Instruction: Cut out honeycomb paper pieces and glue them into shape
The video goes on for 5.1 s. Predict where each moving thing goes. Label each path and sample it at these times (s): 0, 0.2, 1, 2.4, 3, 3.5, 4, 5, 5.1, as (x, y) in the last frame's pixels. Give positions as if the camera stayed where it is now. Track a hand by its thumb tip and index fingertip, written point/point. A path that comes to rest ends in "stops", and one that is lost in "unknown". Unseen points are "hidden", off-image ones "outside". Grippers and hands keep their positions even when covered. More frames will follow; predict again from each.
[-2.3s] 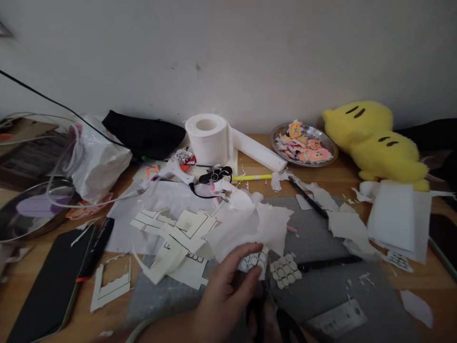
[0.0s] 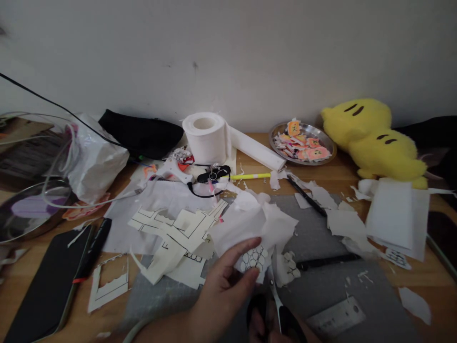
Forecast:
honeycomb paper piece with white tissue backing: (255, 255) (254, 255) (255, 257) (257, 255) (255, 254) (256, 254) (249, 250) (251, 254) (246, 251)
left hand: (264, 266)/(258, 241) (263, 266)/(256, 240) (262, 269)/(258, 241) (266, 270)/(262, 238) (261, 267)/(259, 234) (263, 270)/(262, 235) (256, 263)/(256, 232) stops

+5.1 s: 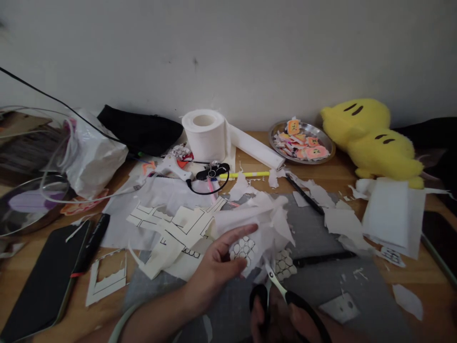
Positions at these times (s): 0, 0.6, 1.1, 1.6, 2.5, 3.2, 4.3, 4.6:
black-handled scissors: (271, 274) (274, 265) (271, 267) (270, 265) (268, 281) stops
honeycomb paper piece with white tissue backing: (243, 247) (246, 245) (245, 243) (245, 242) (244, 253) (245, 255) stops
left hand: (252, 261)/(253, 228) (250, 250)/(251, 230) (248, 246)/(249, 231) (248, 245)/(245, 230) (249, 258)/(251, 235) (253, 265)/(255, 229) stops
right hand: (266, 297)/(260, 320) (274, 287)/(263, 312) (274, 291)/(263, 314) (271, 294)/(259, 314) (274, 313)/(265, 332) (266, 323)/(261, 333) (266, 327)/outside (277, 325)/(270, 341)

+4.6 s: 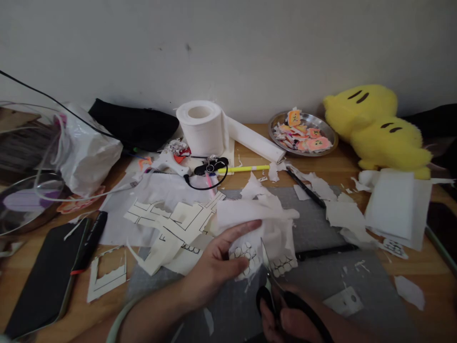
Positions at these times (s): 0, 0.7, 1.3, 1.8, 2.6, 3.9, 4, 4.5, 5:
honeycomb paper piece with white tissue backing: (245, 252) (244, 256) (242, 250) (243, 257) (246, 257) (249, 263) stops
left hand: (254, 260)/(255, 224) (251, 261)/(254, 228) (250, 256)/(252, 221) (250, 265)/(261, 233) (253, 264)/(257, 230) (251, 274)/(261, 233) (253, 274)/(263, 234) (257, 272)/(262, 230) (257, 276)/(266, 232)
right hand: (278, 322)/(271, 335) (277, 320)/(272, 332) (271, 305)/(274, 331) (278, 320)/(274, 331) (259, 321)/(275, 328) (271, 328)/(266, 332) (275, 325)/(265, 328) (266, 320)/(268, 342) (264, 310)/(275, 333)

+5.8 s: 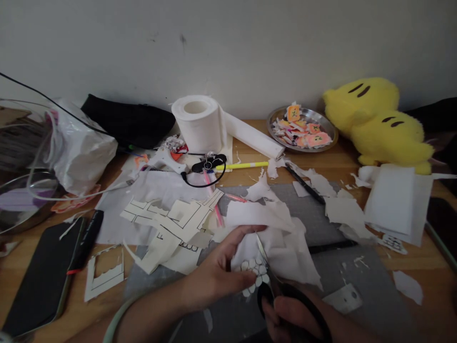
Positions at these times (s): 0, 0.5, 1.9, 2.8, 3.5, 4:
black-handled scissors: (270, 272) (270, 272) (271, 274) (272, 267) (318, 263) (318, 254)
honeycomb paper piece with white tissue backing: (254, 269) (253, 268) (254, 273) (245, 239) (260, 260) (262, 263)
left hand: (259, 278)/(265, 229) (260, 278)/(265, 229) (259, 286)/(266, 228) (249, 235)/(244, 210) (268, 273)/(266, 245) (269, 272)/(261, 230)
right hand: (275, 304)/(274, 325) (272, 297)/(278, 329) (276, 307)/(268, 322) (276, 296)/(263, 319) (269, 280)/(279, 278) (274, 265)/(285, 269)

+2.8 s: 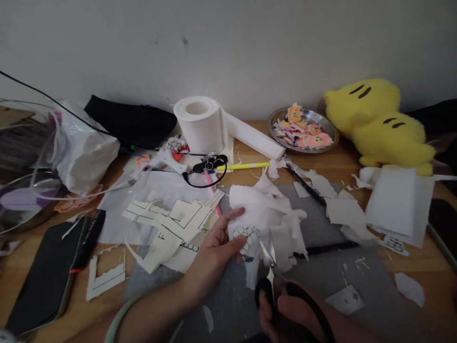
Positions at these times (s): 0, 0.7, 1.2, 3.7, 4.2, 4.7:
black-handled scissors: (273, 268) (319, 264) (319, 255) (314, 253) (312, 251) (319, 247)
honeycomb paper piece with white tissue backing: (246, 239) (261, 260) (263, 264) (263, 263) (262, 261) (259, 259)
left hand: (250, 236)/(245, 211) (269, 273)/(267, 246) (270, 273)/(262, 230) (272, 274)/(272, 262) (265, 270)/(271, 252) (260, 268)/(264, 234)
right hand: (277, 296)/(264, 320) (270, 280)/(280, 279) (274, 265)/(286, 269) (274, 269)/(284, 269) (273, 269)/(285, 268) (285, 272)/(276, 267)

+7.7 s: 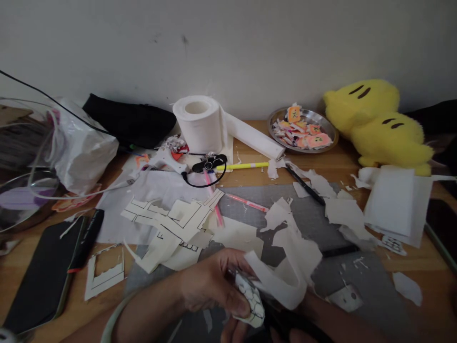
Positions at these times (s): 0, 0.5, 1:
black-handled scissors: (266, 301) (258, 294) hidden
honeycomb paper piece with white tissue backing: (250, 297) (257, 308) (259, 309)
left hand: (264, 322)/(287, 310) (262, 331)/(279, 305) (263, 337)/(285, 292)
right hand: (260, 335)/(239, 327) (259, 331)/(242, 314) unknown

